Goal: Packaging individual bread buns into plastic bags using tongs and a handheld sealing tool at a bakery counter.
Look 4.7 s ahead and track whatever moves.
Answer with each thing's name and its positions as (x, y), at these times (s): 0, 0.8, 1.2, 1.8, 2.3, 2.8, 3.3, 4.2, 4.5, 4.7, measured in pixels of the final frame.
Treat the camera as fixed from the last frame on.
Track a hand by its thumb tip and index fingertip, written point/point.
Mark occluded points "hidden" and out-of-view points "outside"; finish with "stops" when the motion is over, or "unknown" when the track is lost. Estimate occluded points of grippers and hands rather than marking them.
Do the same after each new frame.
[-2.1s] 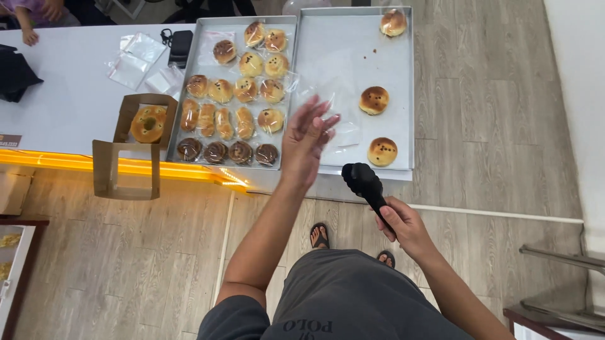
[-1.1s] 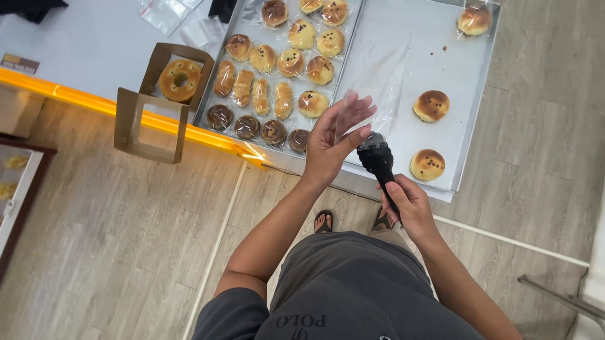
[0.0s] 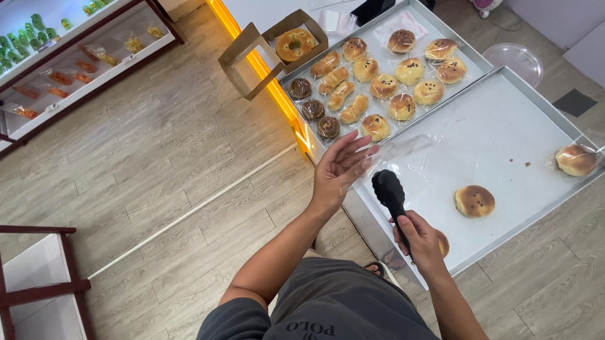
black tongs: (394, 206) (340, 192) (333, 184) (387, 194) (428, 201) (437, 166) (432, 142) (458, 174) (458, 180) (458, 180)
clear plastic bag: (397, 154) (338, 128) (328, 122) (391, 137) (454, 148) (460, 140) (448, 122) (466, 166) (476, 156) (471, 154)
left hand: (369, 166)/(358, 132) (318, 140)/(326, 121) (309, 135)/(318, 115) (370, 162)/(376, 138) (438, 162)/(441, 139) (435, 176)/(442, 158) (420, 138)/(434, 120) (445, 150)/(454, 114) (471, 152)/(466, 122) (462, 166)/(456, 138)
right hand: (402, 214)/(389, 221) (341, 201)/(332, 205) (334, 192)/(327, 197) (390, 204)/(376, 207) (434, 216)/(420, 220) (438, 185)/(422, 187) (426, 160)/(416, 157) (456, 193)/(446, 192) (457, 200)/(448, 199) (460, 198)/(444, 194)

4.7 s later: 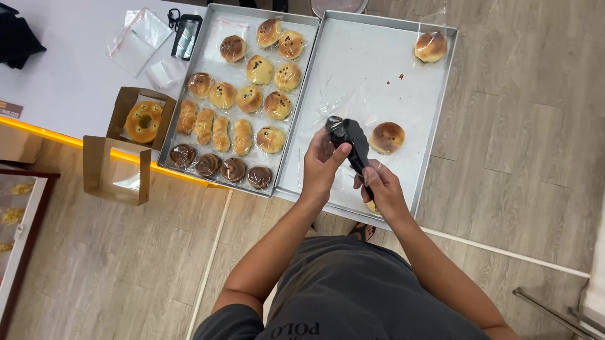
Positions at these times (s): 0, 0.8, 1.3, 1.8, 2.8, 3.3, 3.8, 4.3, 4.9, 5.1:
black tongs: (355, 153) (286, 155) (299, 170) (339, 181) (394, 156) (336, 161) (326, 146) (335, 147) (381, 141) (382, 142)
dark-topped chocolate chip bun: (387, 138) (387, 138) (387, 138) (387, 138) (373, 149) (310, 146) (308, 124) (318, 120) (350, 117) (350, 120)
clear plastic bag: (348, 127) (278, 140) (298, 153) (239, 121) (291, 169) (280, 121) (298, 105) (308, 106) (341, 113) (345, 118)
left hand: (347, 146)/(328, 121) (267, 136)/(265, 102) (281, 166)/(293, 134) (231, 129)/(231, 110) (268, 165)/(264, 153) (282, 122)/(270, 120) (289, 104)/(280, 96) (295, 97)/(292, 92) (355, 115)/(335, 111) (374, 133)/(353, 126)
right hand: (368, 168)/(356, 170) (295, 177)/(292, 173) (300, 193)/(302, 186) (333, 202)/(352, 178) (396, 171)/(411, 150) (332, 175)/(349, 153) (318, 160)/(341, 140) (327, 159)/(351, 142) (372, 157)/(395, 133) (376, 156)/(396, 130)

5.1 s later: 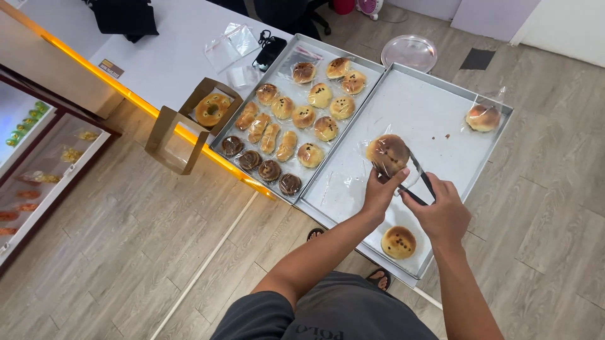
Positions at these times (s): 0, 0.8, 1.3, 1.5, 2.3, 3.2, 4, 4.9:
black tongs: (411, 181) (383, 176) (419, 265) (415, 272) (474, 270) (350, 209) (286, 259) (346, 212)
dark-topped chocolate chip bun: (388, 154) (361, 148) (409, 140) (417, 138) (427, 96) stops
clear plastic bag: (384, 151) (362, 149) (408, 143) (416, 143) (428, 96) stops
clear plastic bag: (373, 149) (373, 149) (373, 149) (373, 149) (385, 152) (288, 230) (176, 231) (313, 174)
left hand: (406, 170)/(388, 161) (363, 144)/(361, 146) (408, 147)/(406, 134) (419, 144)/(418, 131) (385, 144)/(387, 144) (306, 251)/(313, 234) (239, 223)/(246, 214) (315, 190)/(314, 178)
right hand: (403, 192)/(428, 175) (372, 188)/(405, 184) (404, 265)/(433, 281) (401, 277)/(419, 288) (464, 285)/(479, 282) (330, 239)/(340, 221) (290, 279)/(290, 268) (352, 229)/(348, 223)

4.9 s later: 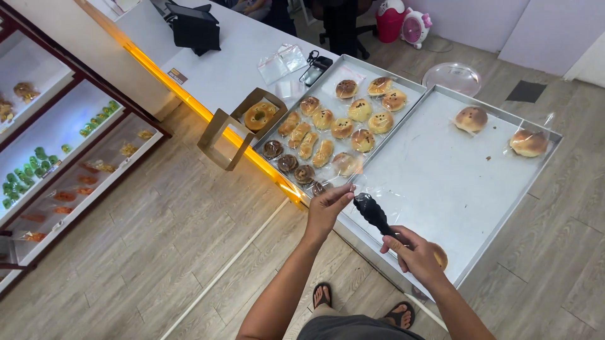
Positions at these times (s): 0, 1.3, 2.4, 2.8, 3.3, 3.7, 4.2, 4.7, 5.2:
black tongs: (380, 220) (399, 219) (403, 220) (397, 221) (389, 214) (388, 205) (386, 198) (401, 205) (410, 229)
clear plastic bag: (357, 172) (399, 150) (397, 217) (398, 193) (390, 183) (378, 181) (378, 169) (389, 188) (398, 194)
left hand: (352, 194)/(352, 183) (395, 172)/(403, 172) (386, 242)/(389, 212) (404, 191)/(415, 164) (404, 173)/(411, 176) (387, 180)/(398, 174) (379, 174)/(392, 167) (393, 183)/(395, 175) (380, 198)/(385, 187)
right hand: (385, 236)/(381, 231) (393, 231)/(394, 228) (398, 243)/(408, 229) (394, 239)/(406, 226) (385, 221)/(398, 217) (380, 214)/(395, 215) (379, 209)/(394, 209) (404, 220)/(412, 211) (415, 253)/(425, 230)

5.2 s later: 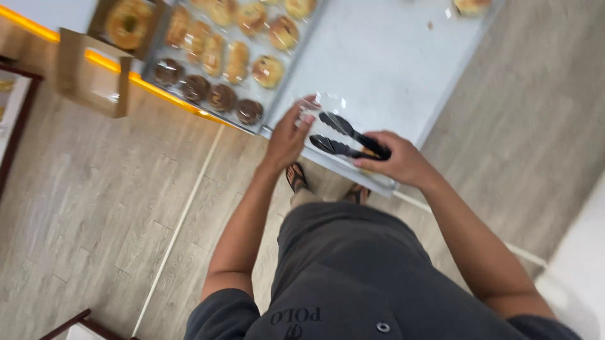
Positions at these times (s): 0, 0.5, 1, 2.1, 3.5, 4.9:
black tongs: (350, 139) (392, 165) (377, 137) (360, 125) (370, 118) (377, 65)
golden chocolate chip bun: (372, 154) (377, 152) (359, 114) (346, 95) (350, 90) (352, 94)
clear plastic bag: (323, 113) (318, 110) (309, 100) (333, 70) (346, 88) (346, 85)
left hand: (309, 113)/(314, 96) (294, 91)/(306, 86) (278, 55)/(294, 61) (325, 15)/(318, 31) (352, 42)/(339, 54) (299, 81)/(319, 68)
right hand: (357, 165)/(365, 135) (388, 183)/(411, 165) (364, 153)/(397, 139) (348, 139)/(376, 124) (358, 131)/(384, 112) (340, 85)/(357, 84)

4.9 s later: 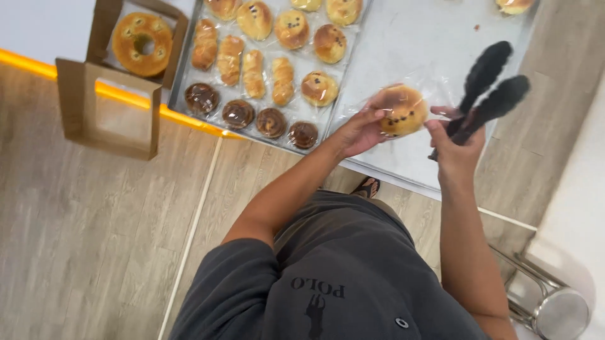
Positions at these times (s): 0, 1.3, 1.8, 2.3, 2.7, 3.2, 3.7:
black tongs: (482, 99) (546, 0) (475, 188) (472, 167) (428, 154) (306, 238) (421, 131)
golden chocolate chip bun: (399, 110) outside stops
clear plastic bag: (402, 104) outside stops
clear plastic bag: (377, 137) (377, 137) (369, 122) (378, 98) (379, 93) stops
left hand: (385, 115)/(396, 97) (362, 176)/(368, 169) (364, 126)/(367, 121) (399, 126)/(403, 105) (389, 207)/(387, 190) (330, 337)/(326, 323) (265, 238)/(269, 229)
right hand: (435, 119)/(453, 117) (508, 22)/(547, 3) (445, 192)/(457, 184) (461, 182)/(463, 182) (428, 184)/(432, 185) (314, 281)/(315, 275) (407, 158)/(438, 146)

